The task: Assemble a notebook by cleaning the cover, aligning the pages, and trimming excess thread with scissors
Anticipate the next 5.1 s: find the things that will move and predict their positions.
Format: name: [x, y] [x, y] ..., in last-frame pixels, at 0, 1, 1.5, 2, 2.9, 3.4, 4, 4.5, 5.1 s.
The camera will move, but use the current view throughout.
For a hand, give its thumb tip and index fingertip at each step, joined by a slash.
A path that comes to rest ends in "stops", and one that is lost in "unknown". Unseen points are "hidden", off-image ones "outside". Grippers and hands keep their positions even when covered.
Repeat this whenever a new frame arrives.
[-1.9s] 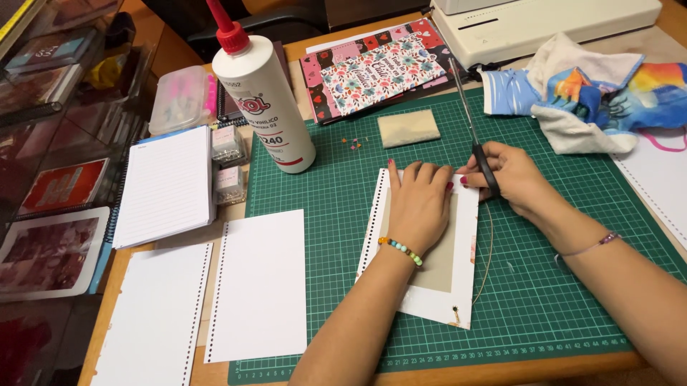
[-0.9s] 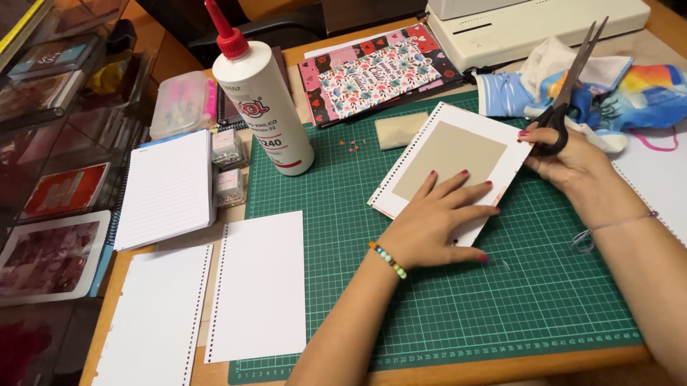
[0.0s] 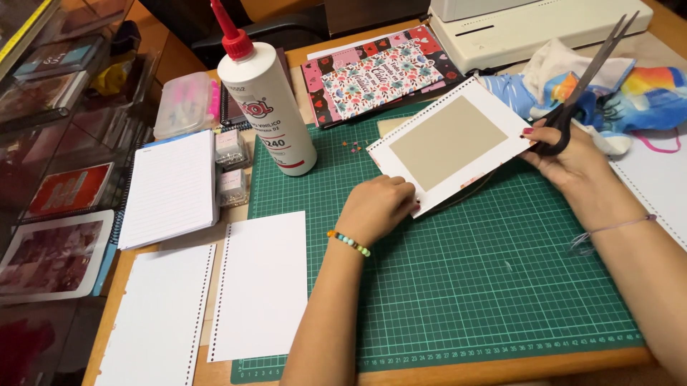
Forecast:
black-handled scissors: [572, 102] [432, 212] [425, 216] [424, 215] [430, 215] [436, 214] [445, 198] [474, 146] [498, 141]
notebook cover with grey panel and elastic cord: [450, 145] [431, 140] [429, 139] [440, 139] [491, 187] [484, 191] [484, 191] [482, 196] [471, 211]
left hand: [416, 203]/[400, 206] [377, 167]/[374, 170] [375, 164]/[372, 168] [388, 169]/[391, 167] [410, 186]/[417, 181] [373, 162]/[372, 165] [358, 170]/[360, 145] [404, 178]/[401, 156] [402, 196]/[404, 200]
right hand: [523, 134]/[539, 124] [453, 205]/[431, 266] [445, 209]/[423, 270] [450, 214]/[410, 265] [449, 208]/[409, 253] [448, 231]/[414, 253] [445, 219]/[415, 232] [478, 171]/[457, 179] [519, 163]/[519, 142]

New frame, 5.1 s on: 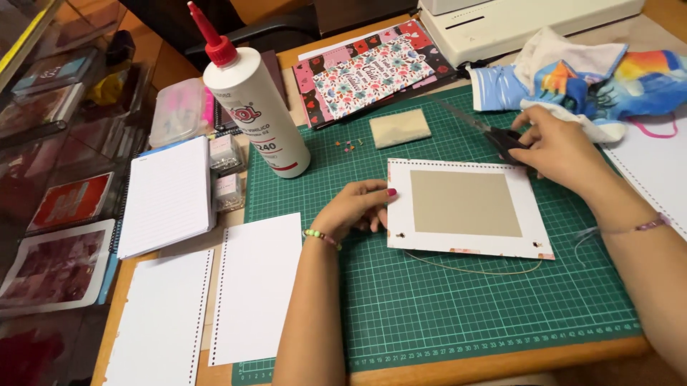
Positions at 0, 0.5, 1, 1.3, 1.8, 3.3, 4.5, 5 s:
notebook cover with grey panel and elastic cord: [465, 206] [459, 205] [455, 212] [450, 257] [454, 230] [437, 233] [436, 255] [436, 255]
left hand: [396, 193]/[399, 196] [386, 192]/[379, 205] [373, 195]/[370, 219] [362, 169]/[368, 195] [430, 200]/[427, 183] [407, 239]/[397, 204] [330, 294]/[324, 262] [332, 297]/[324, 265]
right hand: [514, 155]/[514, 133] [515, 146]/[514, 129] [488, 164]/[475, 152] [465, 192]/[452, 188] [469, 176]/[462, 163] [418, 214]/[407, 192] [299, 226]/[288, 208] [295, 216]/[286, 211]

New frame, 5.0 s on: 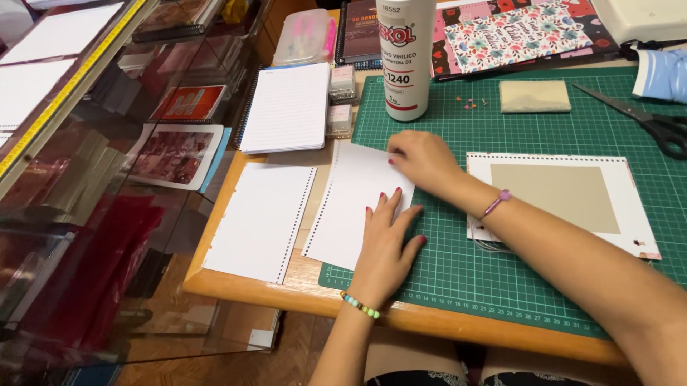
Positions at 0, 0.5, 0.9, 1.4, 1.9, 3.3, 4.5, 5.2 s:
white hole-punched sheet: [356, 204] [517, 160] [581, 185] [577, 178] [571, 176] [577, 175] [615, 123] [522, 121]
left hand: [421, 237]/[420, 206] [452, 209]/[449, 172] [489, 207]/[485, 178] [495, 229]/[488, 180] [491, 220]/[486, 177] [497, 222]/[493, 173] [564, 226]/[569, 163] [478, 161]/[484, 150]
right hand: [394, 158]/[386, 151] [575, 163]/[592, 165] [637, 221]/[640, 197] [627, 232]/[631, 177] [628, 234]/[618, 197] [630, 235]/[622, 203] [655, 196]/[653, 160] [554, 180]/[544, 159]

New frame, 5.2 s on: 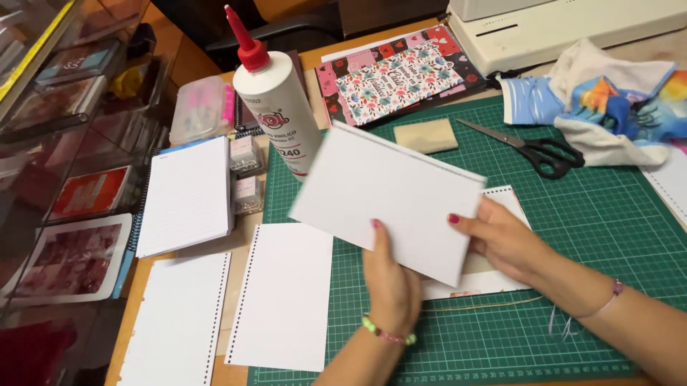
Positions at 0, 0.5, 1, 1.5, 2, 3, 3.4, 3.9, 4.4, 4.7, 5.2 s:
white hole-punched sheet: [389, 200] [465, 232] [471, 237] [465, 240] [466, 241] [458, 246] stops
left hand: [375, 223]/[385, 204] [372, 225]/[375, 199] [396, 254]/[392, 220] [407, 275]/[392, 229] stops
right hand: [452, 222]/[443, 197] [502, 223]/[487, 194] [506, 226]/[495, 201] [498, 229]/[484, 190] [499, 226]/[490, 185] [519, 230]/[493, 204] [520, 228]/[493, 204] [517, 235]/[495, 205] stops

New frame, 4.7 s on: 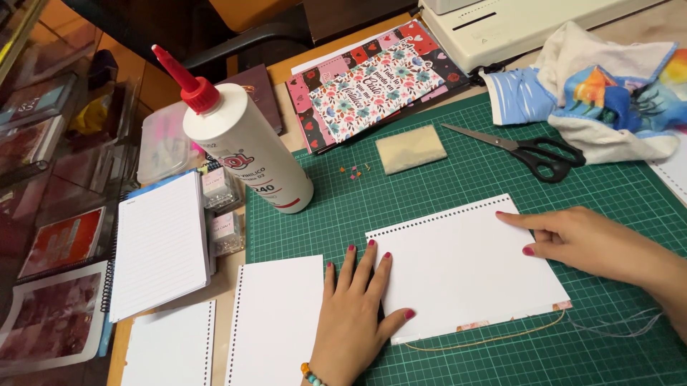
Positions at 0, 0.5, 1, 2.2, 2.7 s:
right hand: [531, 250]/[501, 214] [526, 249]/[499, 216] [521, 259]/[497, 223] [535, 269]/[505, 219] [536, 272]/[509, 221]

